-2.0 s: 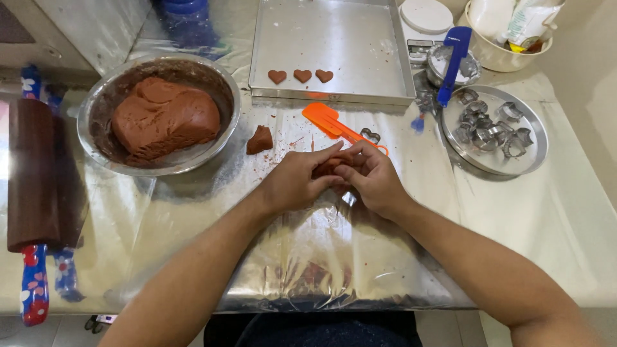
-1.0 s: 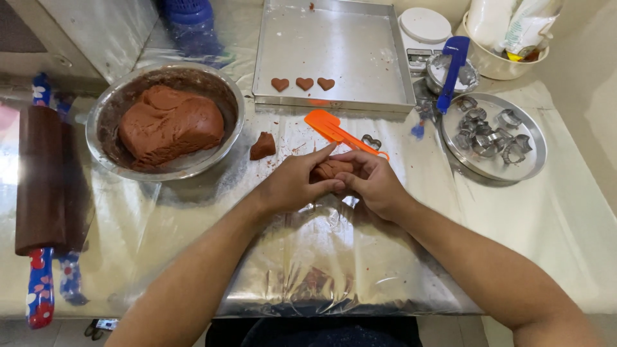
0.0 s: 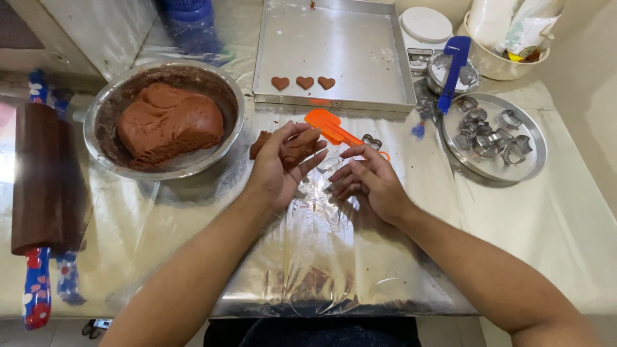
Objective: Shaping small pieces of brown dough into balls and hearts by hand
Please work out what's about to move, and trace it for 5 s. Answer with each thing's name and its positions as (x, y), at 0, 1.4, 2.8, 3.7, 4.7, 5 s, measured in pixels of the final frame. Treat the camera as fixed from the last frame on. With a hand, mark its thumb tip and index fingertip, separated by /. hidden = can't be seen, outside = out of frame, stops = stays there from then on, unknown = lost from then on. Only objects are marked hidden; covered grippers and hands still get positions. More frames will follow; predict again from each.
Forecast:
small kneaded piece of brown dough: (299, 147) (309, 174) (330, 165) (328, 172) (330, 167) (327, 165)
left hand: (292, 125)/(307, 129) (313, 133)/(318, 172) (347, 166)/(347, 163) (352, 177)/(354, 172) (350, 174)/(350, 173) (346, 166)/(349, 170)
right hand: (352, 162)/(342, 157) (340, 186)/(339, 158) (322, 196)/(330, 144) (323, 191)/(326, 152) (326, 196)/(335, 142) (328, 188)/(329, 147)

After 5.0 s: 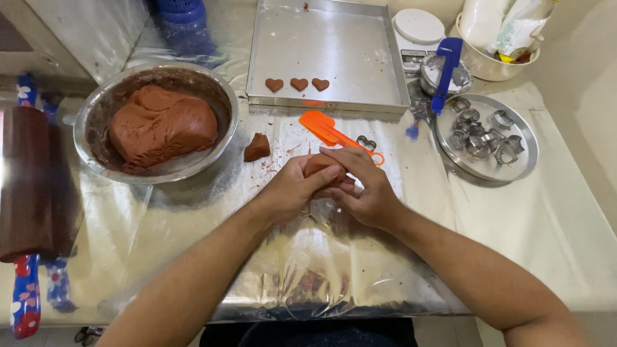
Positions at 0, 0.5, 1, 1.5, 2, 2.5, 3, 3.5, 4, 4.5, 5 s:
small kneaded piece of brown dough: (323, 168) (325, 179) (333, 183) (331, 171) (335, 172) (334, 174) (330, 180) (348, 178) (333, 179) (330, 162) (303, 176)
left hand: (343, 169)/(345, 172) (356, 183)/(352, 186) (333, 165)/(344, 172) (343, 174)/(351, 174) (348, 196)/(350, 183) (344, 168)/(351, 183) (320, 152)/(354, 179) (347, 180)/(358, 169) (344, 189)/(341, 175) (321, 146)/(338, 163) (311, 143)/(316, 164)
right hand: (324, 190)/(326, 150) (326, 186)/(322, 159) (324, 195)/(330, 158) (340, 188)/(330, 152) (342, 172)/(333, 145) (338, 198)/(332, 152) (330, 189)/(328, 164) (368, 162)/(338, 137) (357, 169)/(324, 155) (370, 152)/(343, 145) (368, 150)/(340, 149)

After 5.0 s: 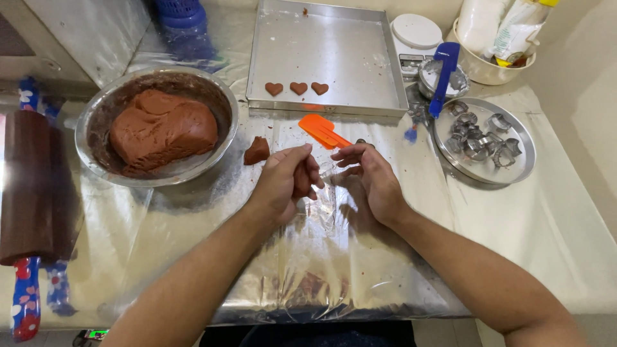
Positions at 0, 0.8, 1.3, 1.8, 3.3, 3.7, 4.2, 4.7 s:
small kneaded piece of brown dough: (302, 179) (309, 180) (332, 174) (314, 191) (316, 186) (317, 188) (320, 193) (328, 178)
left hand: (309, 146)/(314, 167) (293, 139)/(327, 173) (311, 150)/(333, 162) (305, 144)/(325, 187) (299, 145)/(344, 163) (299, 142)/(349, 161) (308, 154)/(337, 176) (310, 149)/(340, 165)
right hand: (366, 153)/(339, 152) (324, 208)/(329, 152) (320, 202)/(332, 146) (312, 225)/(313, 166) (309, 222)/(323, 155) (313, 213)/(319, 167) (311, 222)/(313, 168) (326, 190)/(331, 162)

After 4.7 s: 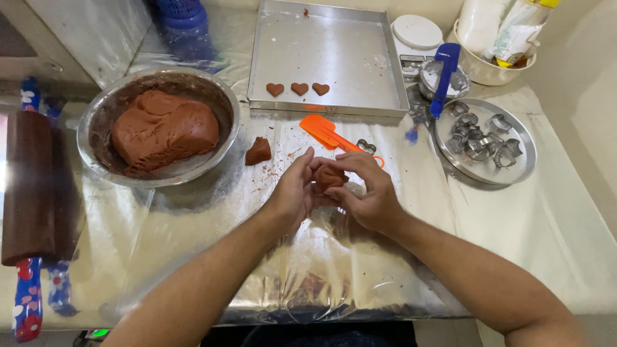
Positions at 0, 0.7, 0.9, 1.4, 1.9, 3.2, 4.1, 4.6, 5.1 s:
small kneaded piece of brown dough: (329, 178) (335, 167) (334, 169) (346, 174) (343, 185) (348, 192) (349, 192) (345, 195) (350, 188)
left hand: (311, 150)/(341, 166) (349, 178)/(342, 171) (344, 179)/(334, 179) (334, 164)/(341, 187) (351, 189)/(338, 196) (362, 210)/(332, 197) (359, 208)/(335, 199) (357, 196)/(336, 199) (353, 207)/(338, 186)
right hand: (327, 191)/(332, 163) (348, 165)/(341, 150) (351, 165)/(341, 155) (355, 164)/(345, 186) (352, 180)/(344, 196) (366, 186)/(341, 179) (365, 182)/(340, 176) (359, 180)/(330, 175) (368, 177)/(336, 166)

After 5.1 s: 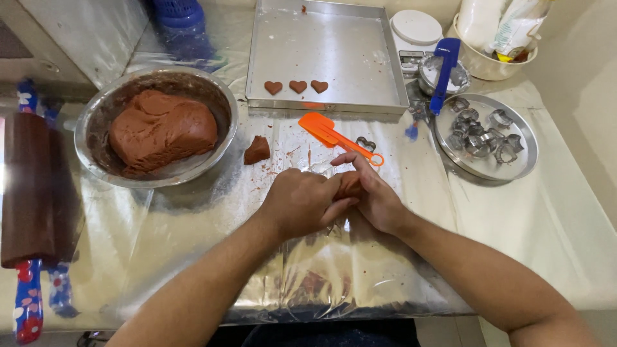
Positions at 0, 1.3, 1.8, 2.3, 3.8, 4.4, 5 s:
left hand: (353, 205)/(337, 184) (342, 175)/(328, 191) (349, 186)/(321, 200) (341, 181)/(326, 190) (346, 177)/(323, 203) (351, 200)/(328, 205) (348, 194)/(323, 201)
right hand: (367, 175)/(335, 164) (348, 187)/(344, 197) (368, 171)/(339, 190) (348, 192)/(341, 204) (347, 203)/(347, 211) (364, 185)/(337, 189) (345, 178)/(338, 189)

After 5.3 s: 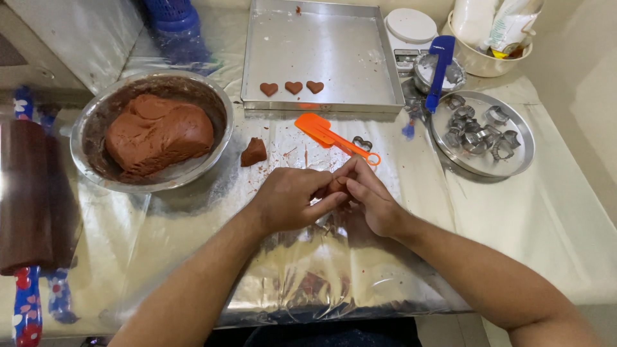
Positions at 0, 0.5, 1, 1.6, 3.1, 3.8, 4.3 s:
small kneaded piece of brown dough: (336, 187) (339, 185) (342, 177) (339, 177) (327, 170) (329, 188) (331, 197)
left hand: (343, 196)/(320, 196) (341, 187)/(324, 197) (338, 171)/(341, 166) (342, 171)/(341, 161) (341, 177)/(328, 147) (325, 154)/(328, 160) (344, 195)/(326, 209)
right hand: (350, 185)/(337, 183) (352, 192)/(342, 177) (352, 177)/(342, 162) (350, 179)/(340, 149) (342, 169)/(330, 179) (330, 186)/(328, 183) (338, 194)/(329, 203)

